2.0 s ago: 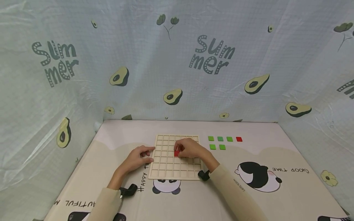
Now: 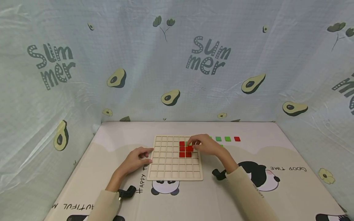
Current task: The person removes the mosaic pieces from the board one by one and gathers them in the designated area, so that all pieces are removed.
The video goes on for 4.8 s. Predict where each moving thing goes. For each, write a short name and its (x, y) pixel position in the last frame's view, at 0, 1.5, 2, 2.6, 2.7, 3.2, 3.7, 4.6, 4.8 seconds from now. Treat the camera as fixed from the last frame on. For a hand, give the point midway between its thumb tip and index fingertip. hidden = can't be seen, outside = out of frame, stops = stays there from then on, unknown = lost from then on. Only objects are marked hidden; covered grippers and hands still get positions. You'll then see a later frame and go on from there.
red square tile: (190, 149) (228, 146) stops
right hand: (188, 146) (227, 143) (229, 144) (228, 145) stops

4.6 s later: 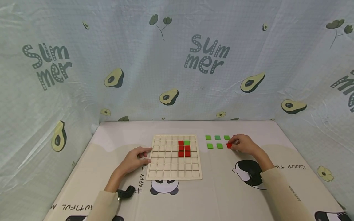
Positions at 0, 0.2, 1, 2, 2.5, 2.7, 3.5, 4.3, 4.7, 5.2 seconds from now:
right hand: (227, 146) (227, 146) (224, 143) (205, 139) (196, 138) (193, 138) (182, 139) (178, 143) stops

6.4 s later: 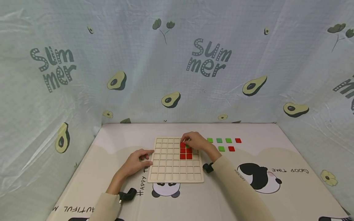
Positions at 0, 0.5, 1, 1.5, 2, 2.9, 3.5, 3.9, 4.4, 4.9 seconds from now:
red square tile: (183, 145) (183, 145) (184, 144) (189, 144) (201, 144) (233, 143) (242, 148) stops
right hand: (181, 142) (180, 142) (182, 141) (186, 141) (198, 141) (230, 140) (239, 145) (239, 146) stops

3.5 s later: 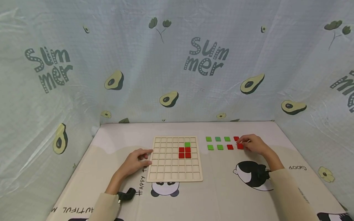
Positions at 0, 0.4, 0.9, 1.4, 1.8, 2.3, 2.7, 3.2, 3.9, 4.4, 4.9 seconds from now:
right hand: (238, 143) (237, 145) (238, 147) (237, 147) (237, 148) (237, 147) (232, 145) (216, 143) (193, 144) (185, 143) (186, 144)

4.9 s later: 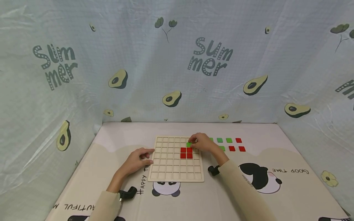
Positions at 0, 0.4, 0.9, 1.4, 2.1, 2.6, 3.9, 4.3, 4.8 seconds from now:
green square tile: (189, 145) (189, 144) (190, 144) (198, 147) (211, 154) (214, 157) stops
right hand: (187, 144) (187, 144) (189, 142) (197, 146) (210, 152) (213, 155) stops

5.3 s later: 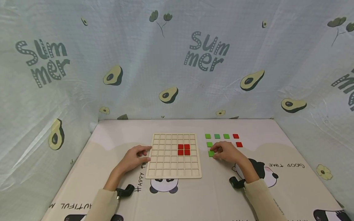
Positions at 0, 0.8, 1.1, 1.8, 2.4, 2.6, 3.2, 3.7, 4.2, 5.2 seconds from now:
red square tile: (187, 147) (187, 147) (187, 147) (187, 147) (187, 147) (187, 147) (187, 147) (187, 147) (187, 147) (206, 149)
right hand: (210, 154) (210, 152) (208, 151) (199, 146) (184, 142) (182, 144) (184, 147) (185, 146) (185, 144) (205, 147)

